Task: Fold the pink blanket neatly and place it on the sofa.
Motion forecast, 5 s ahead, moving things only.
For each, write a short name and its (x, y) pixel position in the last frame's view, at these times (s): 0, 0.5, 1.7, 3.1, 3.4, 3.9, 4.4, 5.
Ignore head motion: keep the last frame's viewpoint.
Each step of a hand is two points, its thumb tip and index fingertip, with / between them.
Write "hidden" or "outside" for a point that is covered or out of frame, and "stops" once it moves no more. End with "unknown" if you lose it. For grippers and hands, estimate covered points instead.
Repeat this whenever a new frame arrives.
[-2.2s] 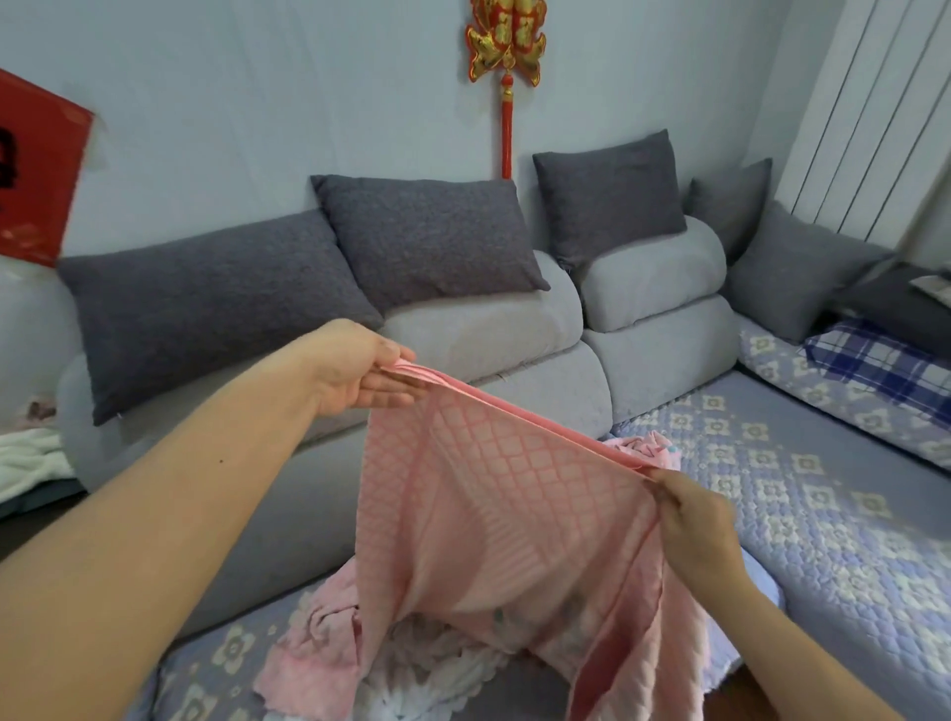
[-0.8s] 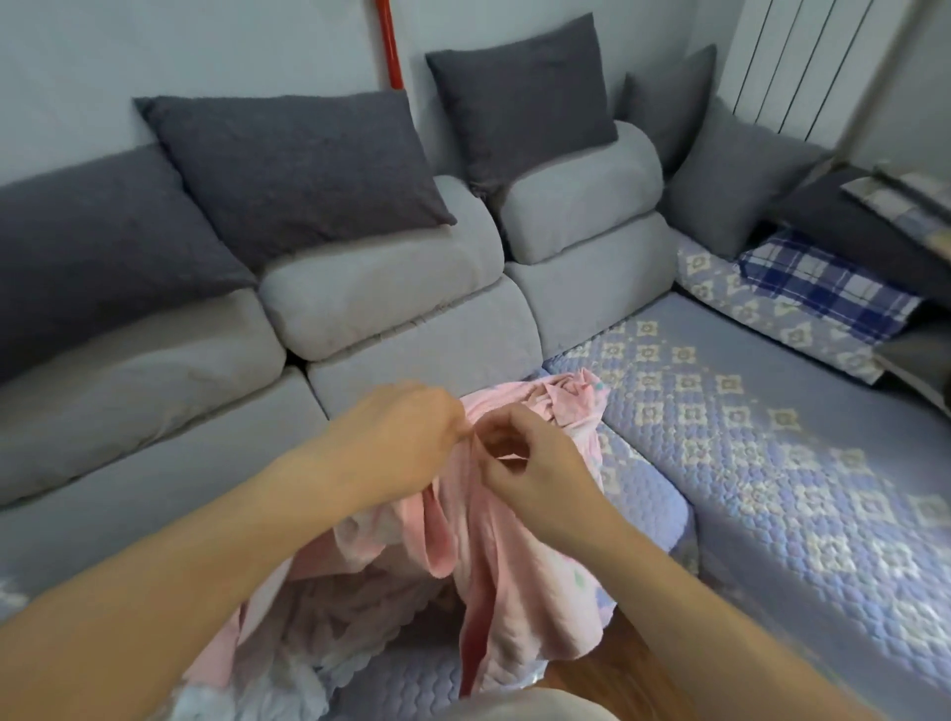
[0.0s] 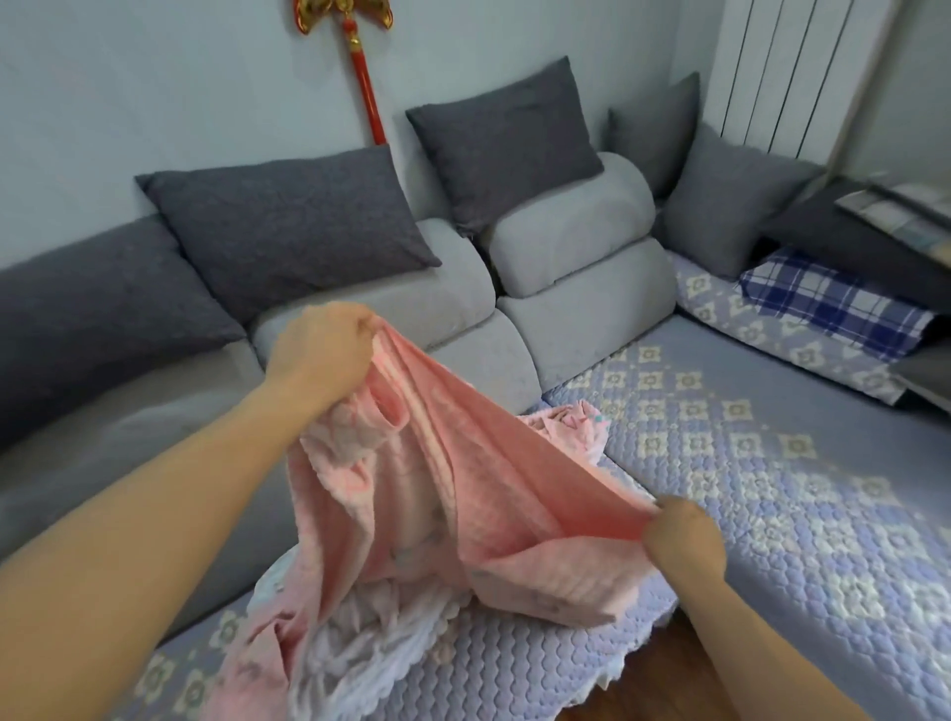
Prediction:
pink floral blanket: (446, 498) (445, 516) (471, 516) (486, 581) (488, 565) (490, 524) (466, 525) (458, 531)
left hand: (374, 316)/(369, 342) (378, 390)/(369, 407) (463, 405)/(455, 408) (521, 539)/(495, 531) (482, 483)/(451, 491) (463, 420)/(428, 437) (438, 405)/(398, 431) (390, 512)/(350, 525)
right hand: (668, 533)/(652, 527) (624, 581)/(614, 580) (530, 497)/(526, 483) (485, 506)/(510, 527) (514, 566)/(511, 536) (512, 630)/(522, 615) (463, 632)/(477, 603) (628, 590)/(624, 593)

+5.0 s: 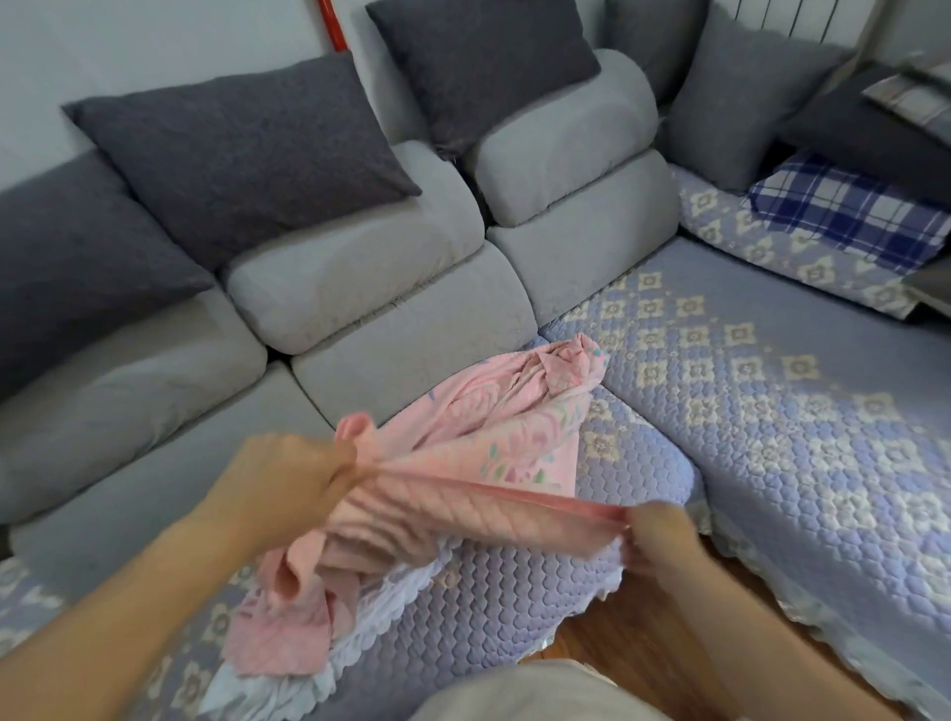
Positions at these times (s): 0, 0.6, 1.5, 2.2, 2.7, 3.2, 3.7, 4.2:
pink floral blanket: (446, 476) (453, 490) (460, 493) (450, 502) (443, 501) (434, 507) (441, 514) (431, 520)
left hand: (368, 463)/(328, 477) (386, 529)/(357, 553) (387, 546)/(358, 570) (355, 528)/(334, 560) (370, 555)/(340, 572) (368, 591)/(343, 602) (360, 569)/(340, 585) (348, 604)/(327, 621)
right hand: (622, 521)/(618, 524) (652, 503)/(642, 480) (624, 468)/(632, 487) (584, 560)/(591, 557) (655, 515)/(631, 515) (617, 506)/(619, 507) (628, 592)/(618, 587) (607, 522)/(595, 513)

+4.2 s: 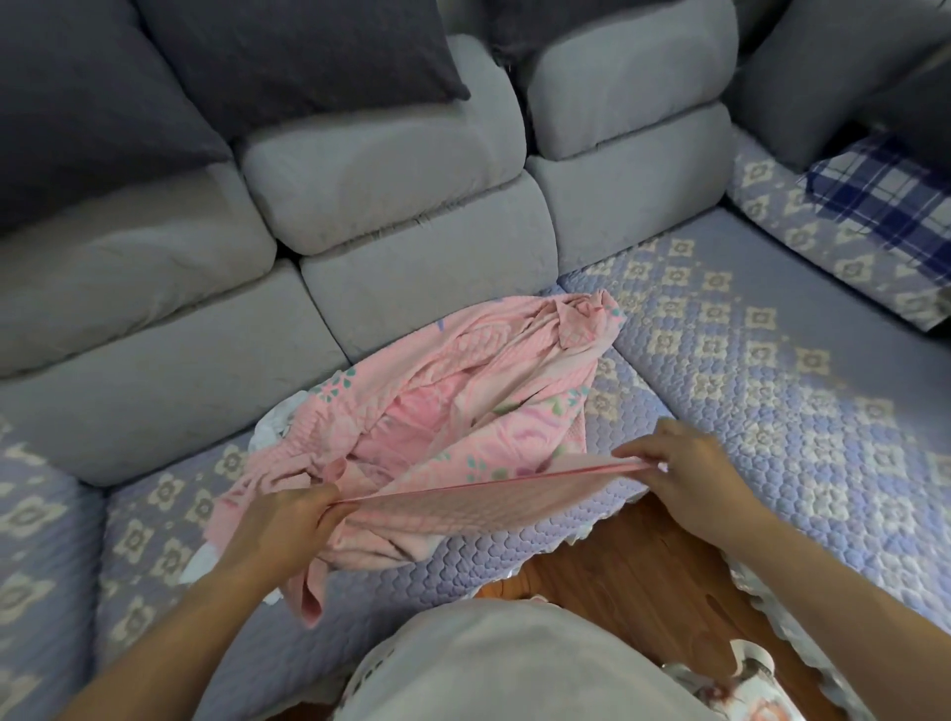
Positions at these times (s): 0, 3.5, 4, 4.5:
pink floral blanket: (446, 439) hidden (916, 342) outside

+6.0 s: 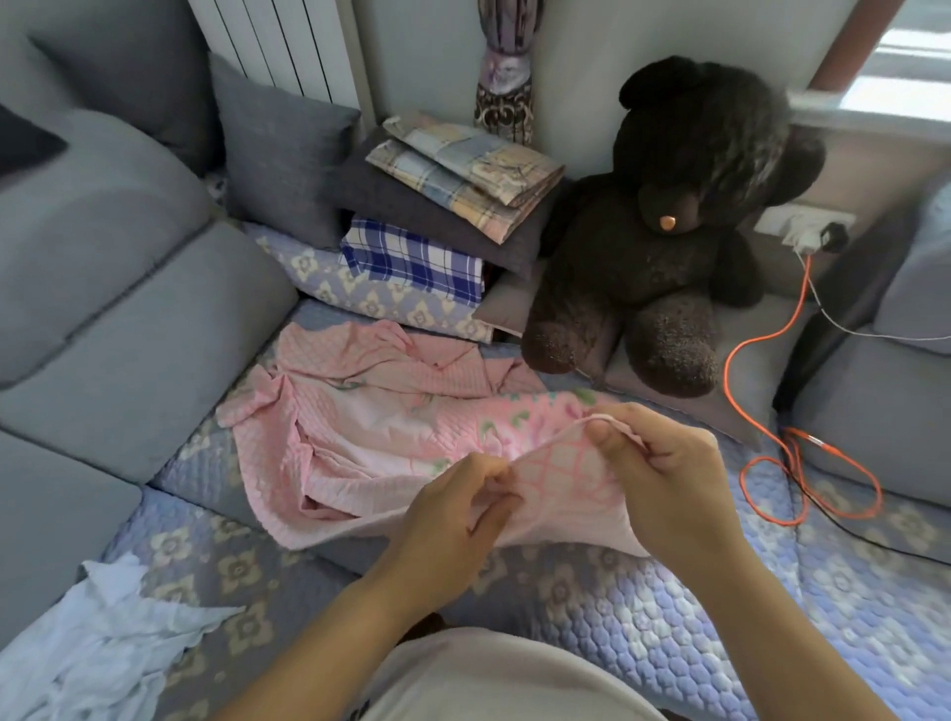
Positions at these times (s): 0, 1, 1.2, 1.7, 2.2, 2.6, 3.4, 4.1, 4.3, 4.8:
pink floral blanket: (438, 431) (439, 472) (469, 464) (471, 466) (455, 467) (345, 456) (412, 408) (391, 391) (384, 391) (331, 514)
left hand: (515, 500)/(510, 485) (430, 527)/(437, 518) (414, 523)/(409, 534) (378, 545)/(390, 531) (394, 494)/(375, 530) (457, 483)/(437, 467) (411, 486)/(425, 466) (185, 416)/(175, 403) (116, 390)/(136, 384) (320, 387)/(285, 375)
right hand: (584, 423)/(578, 429) (648, 433)/(615, 436) (718, 354)/(687, 380) (741, 286)/(732, 321) (763, 286)/(738, 303) (446, 469)/(459, 482) (485, 182)/(465, 176) (634, 85)/(619, 74) (614, 160)/(593, 153) (342, 401)/(394, 403)

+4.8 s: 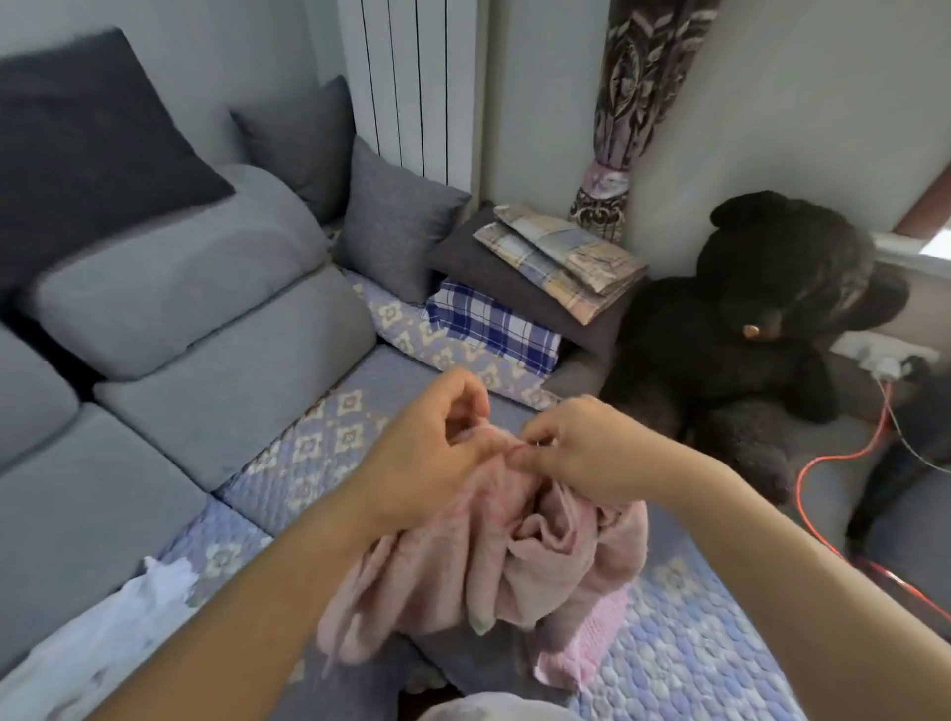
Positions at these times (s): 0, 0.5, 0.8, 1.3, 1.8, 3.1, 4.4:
pink floral blanket: (498, 550) (536, 500) (524, 509) (515, 499) (521, 484) (486, 573) (197, 350)
left hand: (504, 434)/(485, 418) (471, 568)/(483, 534) (465, 490)/(458, 486) (488, 596)/(466, 570) (424, 556)/(435, 566) (332, 609)/(304, 615) outside
right hand: (511, 449)/(553, 458) (614, 343)/(611, 373) (558, 377)/(563, 401) (582, 331)/(580, 366) (598, 303)/(594, 330) (650, 618)/(679, 632) (412, 331)/(436, 338)

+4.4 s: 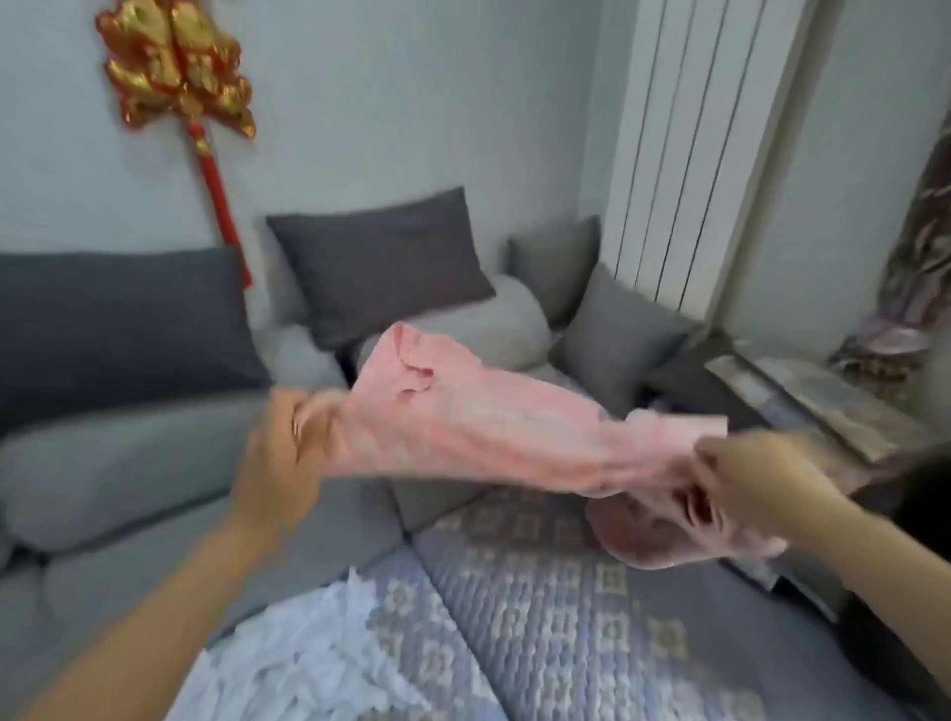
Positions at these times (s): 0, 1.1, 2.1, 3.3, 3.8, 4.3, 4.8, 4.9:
pink floral blanket: (520, 431) (622, 432) (665, 324) (451, 652) outside (445, 655) (416, 673) (416, 675)
left hand: (326, 411)/(319, 419) (393, 260)/(408, 239) (455, 113)/(458, 74) (192, 676)/(210, 666) outside outside outside outside
right hand: (687, 461)/(700, 472) (798, 258)/(794, 287) (859, 109)/(863, 130) outside outside (344, 668)/(349, 625) outside outside

